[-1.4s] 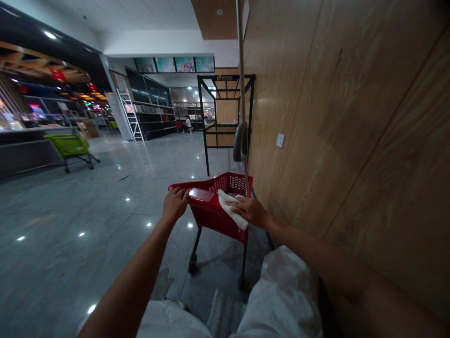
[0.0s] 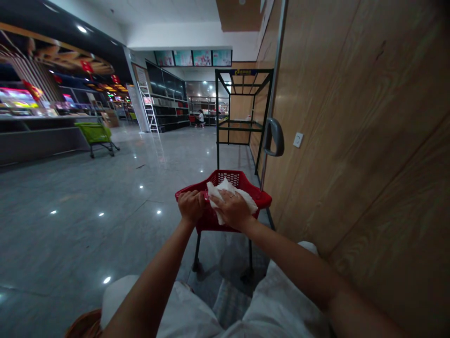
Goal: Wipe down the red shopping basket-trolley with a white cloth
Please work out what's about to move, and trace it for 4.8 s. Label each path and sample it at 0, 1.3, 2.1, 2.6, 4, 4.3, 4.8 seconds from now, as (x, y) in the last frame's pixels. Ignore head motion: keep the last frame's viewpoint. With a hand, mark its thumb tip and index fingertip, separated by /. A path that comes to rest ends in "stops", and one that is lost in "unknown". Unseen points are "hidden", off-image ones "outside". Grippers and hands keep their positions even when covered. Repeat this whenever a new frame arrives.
white cloth: (229, 198) (263, 193) (274, 193) (252, 204) hidden (237, 204) (237, 204)
left hand: (202, 192)/(203, 200) (221, 191)/(221, 198) (215, 191)/(216, 199) (190, 186)/(191, 187) (230, 210)/(233, 201) (226, 204)/(223, 206) (217, 199)/(216, 202)
right hand: (216, 208)/(211, 196) (257, 197)/(253, 187) (273, 192)/(264, 190) (253, 209)/(243, 202) unknown

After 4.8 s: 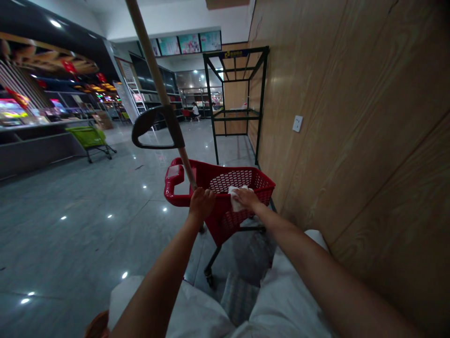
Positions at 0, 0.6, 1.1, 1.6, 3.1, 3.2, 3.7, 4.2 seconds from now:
red shopping basket-trolley: (224, 197) (223, 192) (224, 186) (224, 182) stops
white cloth: (237, 198) (228, 199) (215, 194) (229, 191) (250, 192) (244, 192) (236, 192) (243, 191)
left hand: (215, 196)/(214, 199) (209, 191)/(210, 193) (205, 185)/(205, 187) (205, 179)/(205, 181) (218, 182)/(217, 185) stops
right hand: (232, 197)/(230, 191) (223, 196)/(223, 192) (210, 190)/(210, 188) (224, 188)/(224, 186) (245, 188)/(246, 186) (240, 188)/(240, 186) (234, 190)/(232, 186) (240, 189)/(238, 181)

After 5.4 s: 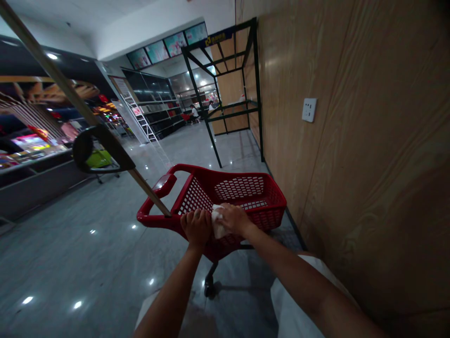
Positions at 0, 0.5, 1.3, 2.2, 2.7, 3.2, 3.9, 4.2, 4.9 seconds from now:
red shopping basket-trolley: (218, 207) (214, 208) (212, 209) (210, 211) (215, 209) (211, 208) (224, 196) (226, 194) (231, 193)
white cloth: (219, 221) (256, 213) (266, 215) (268, 217) (212, 224) (266, 214) (244, 230) (265, 207) (269, 210)
left hand: (207, 213)/(207, 216) (206, 212)/(206, 217) (206, 214)/(206, 219) (205, 218)/(206, 219) (206, 217)/(206, 220) (203, 215)/(204, 218) (233, 221)/(231, 214) (239, 222)/(239, 222) (239, 226)/(239, 223)
right hand: (216, 219)/(216, 211) (251, 200)/(255, 206) (260, 209)/(262, 203) (264, 214)/(262, 208) (209, 223)/(203, 215) (263, 213)/(260, 207) (243, 234)/(234, 223) (271, 212)/(256, 205) (276, 214)/(262, 208)

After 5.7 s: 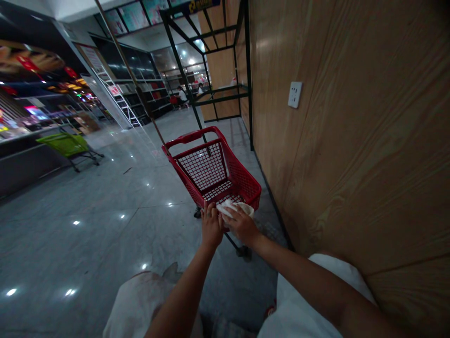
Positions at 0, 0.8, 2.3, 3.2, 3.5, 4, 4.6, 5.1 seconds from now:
white cloth: (232, 209) (236, 209) (243, 208) (228, 218) (244, 212) (253, 207) (254, 202) (247, 209)
right hand: (230, 221)/(219, 214) (244, 213)/(231, 206) (242, 214)/(238, 205) (230, 230)/(224, 218) (246, 216)/(240, 208) (254, 210)/(248, 203) (255, 206)/(249, 200) (244, 209)/(241, 202)

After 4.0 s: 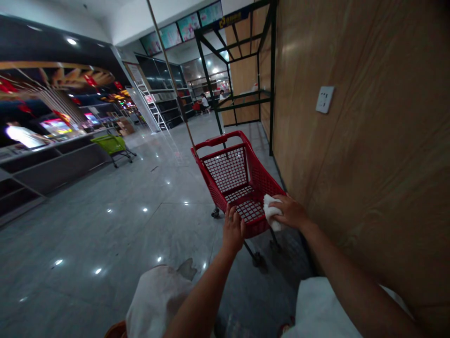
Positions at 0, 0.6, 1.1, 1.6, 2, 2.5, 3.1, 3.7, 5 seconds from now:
red shopping basket-trolley: (238, 185) (238, 182) (238, 183) (238, 183) (239, 182) (238, 183) (228, 191) (225, 194) (219, 194)
white cloth: (272, 211) (274, 206) (266, 213) (259, 220) (257, 214) (277, 210) (234, 225) (237, 200) (238, 197)
left hand: (241, 220)/(243, 216) (240, 218)/(242, 215) (239, 219)/(241, 219) (242, 220)/(243, 219) (252, 225)/(255, 221) (251, 230)/(247, 232) (220, 216)/(218, 226) (227, 238)/(224, 241) (215, 230)/(213, 233)
right hand: (273, 214)/(267, 207) (275, 211)/(268, 204) (263, 213)/(260, 205) (256, 215)/(253, 214) (251, 219)/(247, 217) (256, 223)/(255, 218) (239, 233)/(234, 231) (240, 205)/(235, 203) (237, 199)/(235, 197)

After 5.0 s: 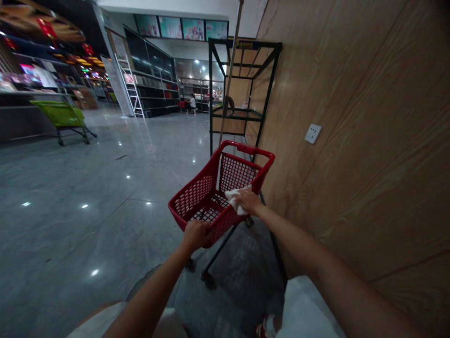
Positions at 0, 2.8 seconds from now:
left hand: (212, 229)/(208, 232) (213, 210)/(216, 199)

